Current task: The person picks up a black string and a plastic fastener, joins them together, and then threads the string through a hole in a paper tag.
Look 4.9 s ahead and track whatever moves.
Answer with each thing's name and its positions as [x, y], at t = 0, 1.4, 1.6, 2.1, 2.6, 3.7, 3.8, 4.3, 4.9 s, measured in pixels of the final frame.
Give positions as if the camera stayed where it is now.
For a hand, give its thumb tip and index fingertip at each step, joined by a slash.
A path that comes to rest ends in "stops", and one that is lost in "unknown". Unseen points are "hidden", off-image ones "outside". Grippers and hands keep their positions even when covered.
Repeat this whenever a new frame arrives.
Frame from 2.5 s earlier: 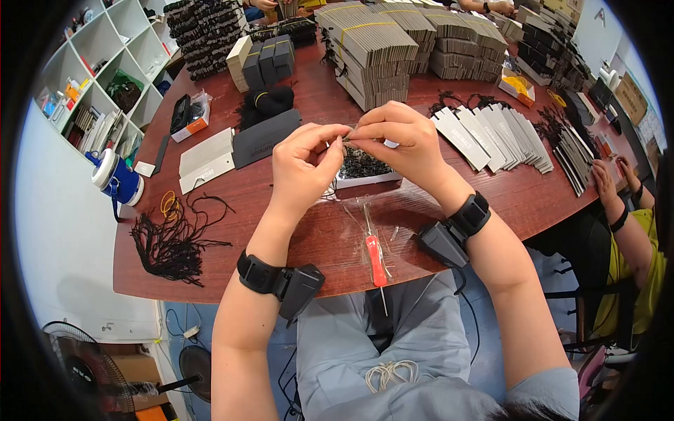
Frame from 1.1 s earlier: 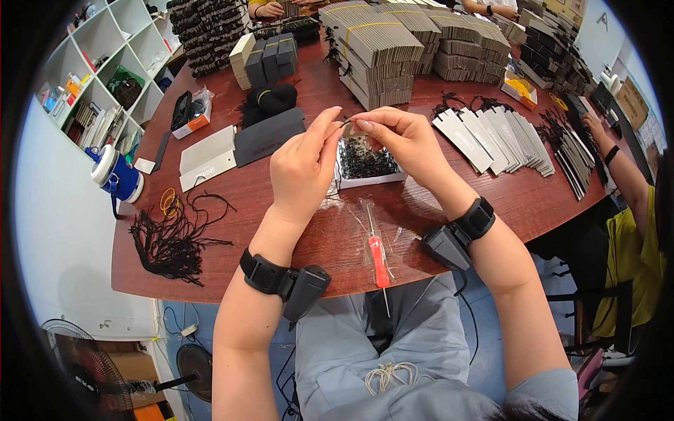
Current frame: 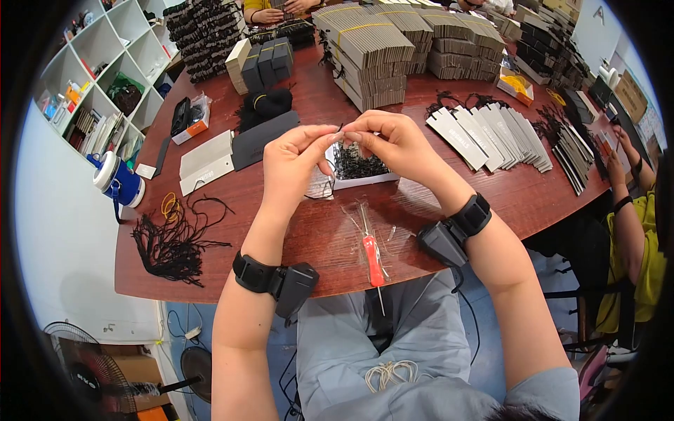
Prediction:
black string: [331, 174] [349, 136] [328, 151] [315, 157] [340, 178] [347, 176] [348, 176] [341, 157] [338, 174]
small black fastener: [341, 129] [364, 106] [338, 128] [324, 189] [344, 130] hidden hidden [341, 133] [348, 132]
left hand: [331, 137]/[332, 128] [303, 121]/[307, 124] [322, 127]/[329, 131] [295, 117]/[299, 118] [330, 130]/[337, 134] [333, 132]/[340, 134] [335, 133]/[342, 134] [328, 128]/[350, 146] [345, 145]/[348, 137]
right hand: [354, 135]/[346, 134] [366, 111]/[368, 116] [355, 127]/[362, 127] [331, 192]/[339, 184] [360, 118]/[350, 112] [351, 132]/[344, 131] [352, 131]/[348, 132] [352, 127]/[354, 130] [356, 123]/[356, 133]

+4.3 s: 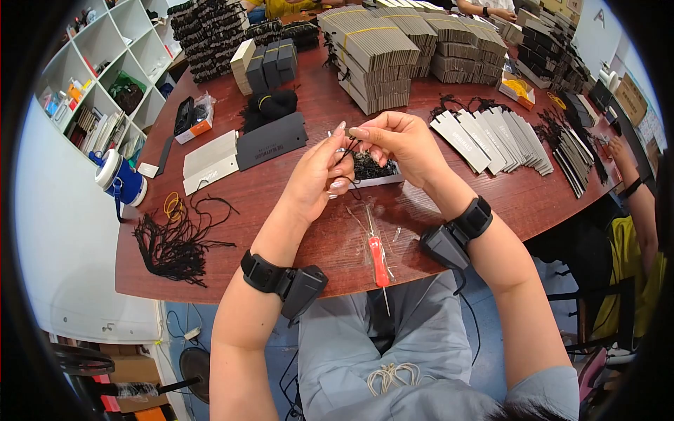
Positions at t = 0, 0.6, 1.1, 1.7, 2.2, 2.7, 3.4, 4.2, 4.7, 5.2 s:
black string: [349, 158] [345, 174] [342, 177] [342, 144] [345, 150] [339, 148] [358, 148] [350, 166] [337, 176] [333, 191]
left hand: [337, 129]/[358, 147] [352, 146]/[355, 138] [347, 141]/[352, 133] [350, 143]/[351, 136] [339, 133]/[350, 141] [351, 153]/[348, 140] [356, 149]/[359, 138] [348, 147]/[361, 157] [344, 143]/[358, 151] [346, 160]/[357, 167]
right hand: [361, 128]/[362, 132] [364, 125]/[363, 135] [358, 132]/[355, 127] [363, 129]/[370, 131] [364, 124]/[367, 137] [359, 133]/[367, 132] [363, 128]/[359, 133] [360, 131]/[354, 139] [361, 135]/[355, 136] [369, 166]/[362, 163]

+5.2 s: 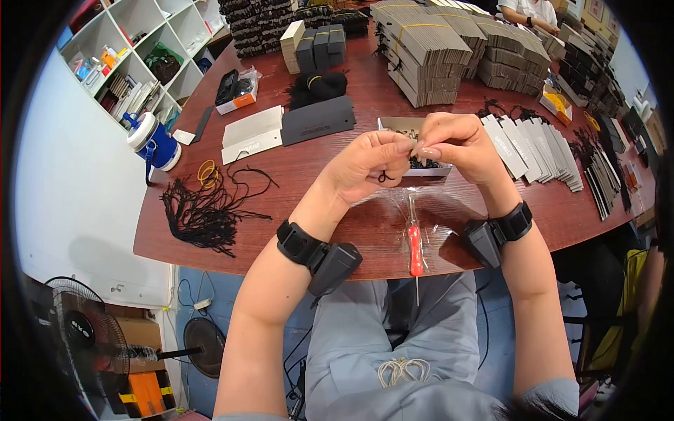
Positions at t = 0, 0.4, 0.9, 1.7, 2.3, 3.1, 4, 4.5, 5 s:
black string: [388, 173] [409, 159] [412, 126] [405, 124] [407, 118] [410, 122] [410, 115] [410, 124] [409, 129]
left hand: [404, 144]/[413, 153] [415, 154]/[422, 153] [403, 126]/[408, 122] [397, 125]/[398, 121] [397, 123]/[397, 119] [401, 145]/[405, 116] [399, 125]/[402, 120] [401, 124]/[404, 123] [395, 126]/[396, 125]
right hand: [425, 153]/[418, 149] [444, 124]/[428, 134] [427, 111]/[412, 114] [416, 127]/[407, 120] [423, 120]/[417, 115] [429, 117]/[424, 111] [433, 112]/[430, 106] [413, 132]/[411, 125] [417, 139]/[420, 140]

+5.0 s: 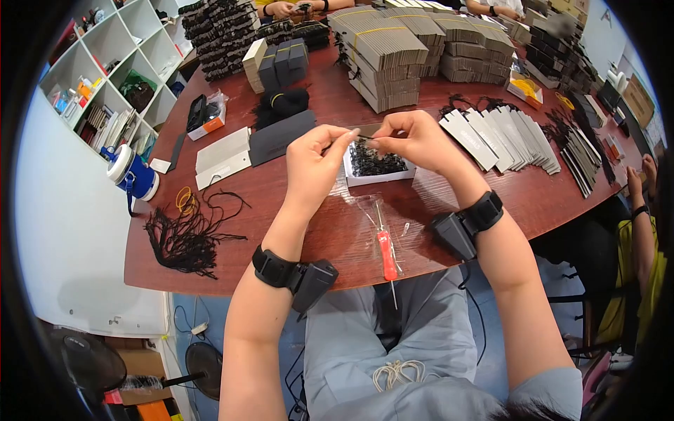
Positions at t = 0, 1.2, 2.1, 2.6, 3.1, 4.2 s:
black string: [365, 137] [361, 158] [365, 151] [363, 145] [440, 95] [415, 324]
small black fastener: [372, 139] [363, 148] [367, 139] [368, 136] [447, 89] [424, 324]
white paper tag: [224, 169] [235, 163] [296, 142] [331, 280] [379, 379] [391, 322]
black paper tag: [274, 146] [274, 146] [314, 131] [370, 312] [388, 389] [403, 329]
left hand: [351, 136]/[352, 135] [227, 178]/[224, 162] [286, 157]/[285, 136] [306, 265]/[328, 222] [374, 364]/[389, 342] [388, 325]/[376, 310]
right hand: [375, 146]/[379, 146] [374, 151]/[368, 155] [378, 140]/[368, 144] [379, 136]/[369, 138] [472, 95]/[449, 87] [431, 331]/[425, 326]

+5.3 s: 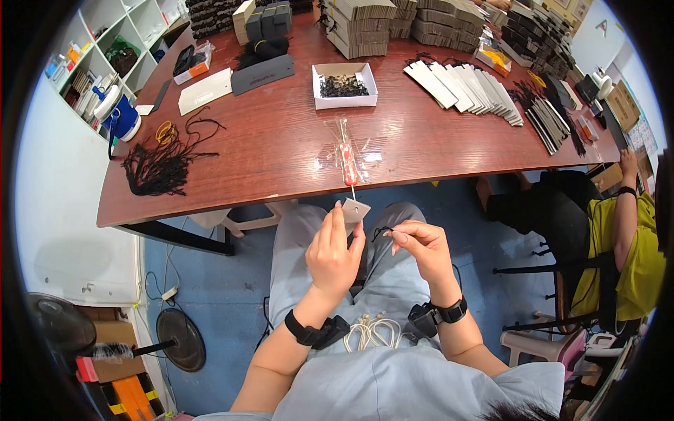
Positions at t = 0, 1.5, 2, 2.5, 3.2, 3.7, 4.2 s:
black string: [380, 232] [369, 198] [393, 209] [364, 233] [391, 231] [392, 226] [377, 245]
small black fastener: [390, 230] [394, 182] [424, 211] [424, 203] [423, 189] [423, 192] hidden
white paper tag: [353, 213] [350, 205] [356, 216] [362, 241] [360, 258] [351, 265] [347, 265]
left hand: [357, 226]/[339, 205] [355, 220]/[338, 199] [356, 224]/[354, 211] [355, 252]/[357, 242] [357, 264]/[358, 257] [352, 262]/[358, 257] [350, 255]/[358, 250]
right hand: [397, 237]/[390, 231] [406, 190]/[396, 183] [431, 214]/[426, 211] [393, 221]/[386, 218] [435, 184]/[432, 200] [429, 183]/[424, 199] [391, 239]/[381, 202]

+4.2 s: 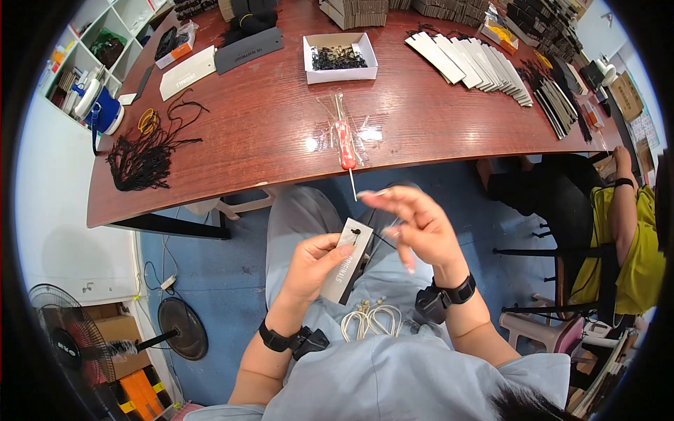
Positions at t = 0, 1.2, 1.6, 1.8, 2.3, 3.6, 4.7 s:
black string: [379, 238] [396, 228] [317, 215] [272, 188] [424, 24] hidden hidden
white paper tag: [347, 261] [355, 297] [320, 261] [302, 231] [425, 58] [435, 55] [435, 55]
black paper tag: [356, 278] [352, 316] [342, 288] [330, 235] hidden hidden hidden
black string: hidden hidden hidden hidden hidden [183, 100] [187, 62]
left hand: [349, 248]/[358, 241] [359, 287]/[368, 279] [326, 247]/[337, 235] [288, 231]/[288, 206] [278, 240]/[282, 223] [169, 96]/[174, 87] [200, 25]/[201, 24]
right hand: [396, 232]/[383, 190] [433, 162]/[457, 177] [361, 258]/[370, 248] [342, 268]/[350, 259] [432, 63]/[445, 62] [363, 5]/[356, 12] [361, 9]/[358, 17]

